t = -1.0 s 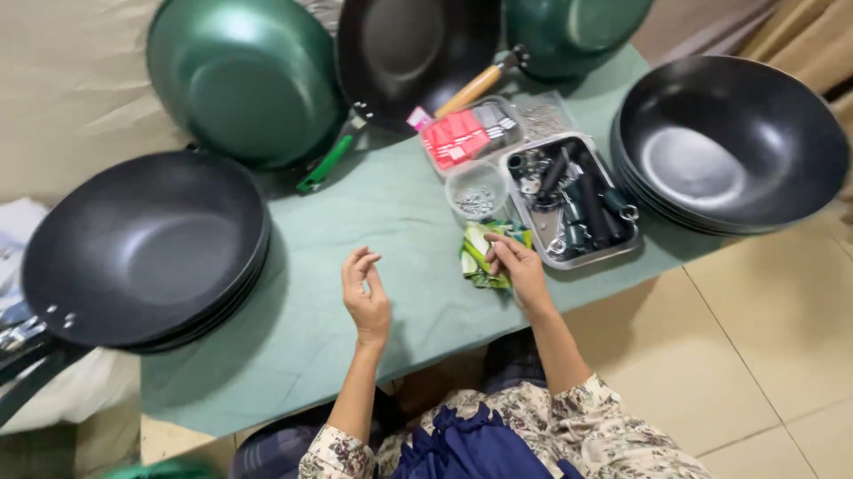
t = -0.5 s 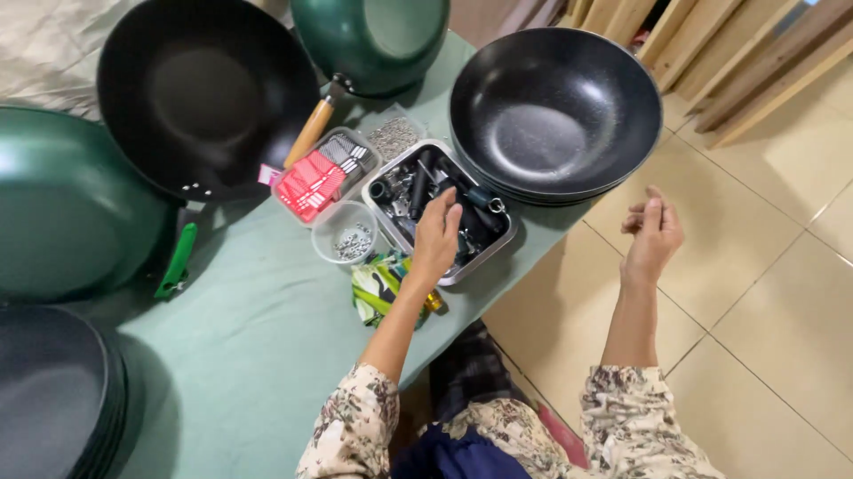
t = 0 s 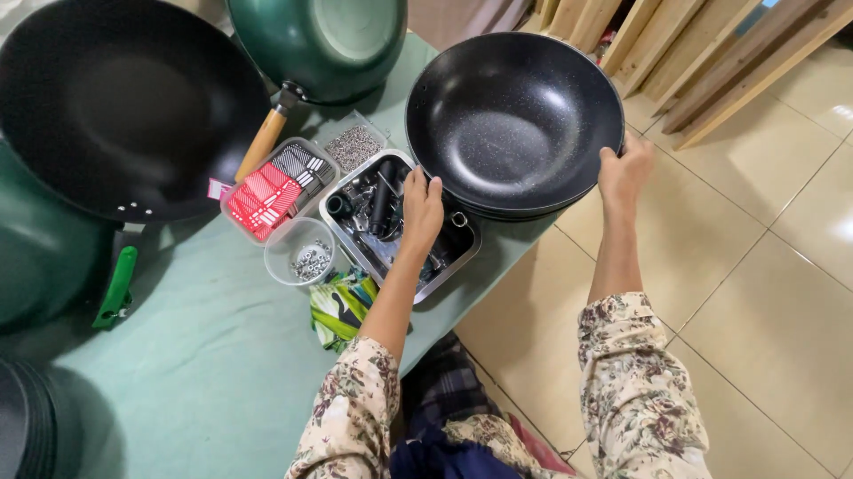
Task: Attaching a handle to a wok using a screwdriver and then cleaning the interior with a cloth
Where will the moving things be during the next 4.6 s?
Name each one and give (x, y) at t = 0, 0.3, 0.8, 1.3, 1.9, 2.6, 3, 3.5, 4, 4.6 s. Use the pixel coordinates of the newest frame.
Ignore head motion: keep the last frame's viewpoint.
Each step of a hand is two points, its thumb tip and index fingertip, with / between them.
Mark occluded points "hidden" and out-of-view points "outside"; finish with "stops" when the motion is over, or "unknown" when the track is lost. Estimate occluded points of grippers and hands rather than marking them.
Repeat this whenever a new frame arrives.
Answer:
green wok with black interior, no handle: (514, 122) (517, 119) (529, 111) (457, 108) (248, 236) (139, 351) (138, 467) outside (199, 435) (210, 426)
left hand: (436, 180)/(422, 164) (436, 178)/(413, 163) (425, 171)/(412, 156) (349, 210)/(347, 186) (277, 354)/(282, 346) (302, 364)/(309, 361) (276, 406)/(284, 402) (258, 471)/(267, 465) outside outside
right hand: (604, 150)/(621, 131) (608, 153)/(620, 136) (622, 149)/(638, 117) (565, 144)/(572, 101) (290, 226)/(249, 186) (51, 460)/outside outside outside (324, 346)/(315, 334) (325, 335)/(307, 354)

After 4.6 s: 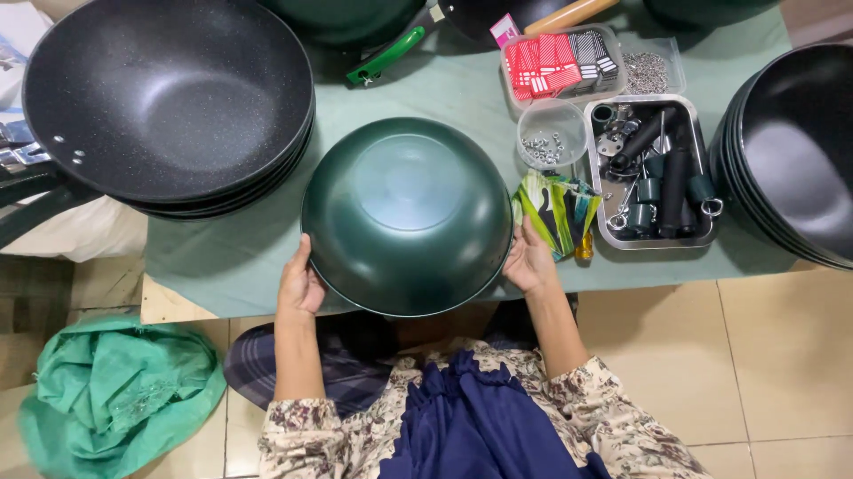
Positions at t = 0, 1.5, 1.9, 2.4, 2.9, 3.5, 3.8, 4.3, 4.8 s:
green wok with black interior, no handle: (407, 216) (418, 153) (419, 153) (415, 149) (424, 155) stops
green and yellow patterned cloth: (554, 213) (553, 206) (548, 206) (486, 246) (432, 264) (436, 264) (443, 262) stops
left hand: (307, 235)/(320, 234) (372, 226)/(349, 220) (370, 223)/(349, 216) (367, 219)/(350, 209) (378, 232)/(369, 230) (382, 239)/(367, 236) (380, 252)/(356, 241) (479, 176)/(489, 167) (583, 154)/(586, 144)
right hand: (527, 213)/(507, 218) (540, 233)/(553, 218) (533, 234)/(542, 223) (493, 265)/(490, 239) (438, 263)/(438, 243) (453, 262)/(455, 250) (499, 242)/(496, 231) (569, 162)/(565, 156) (616, 138)/(617, 132)

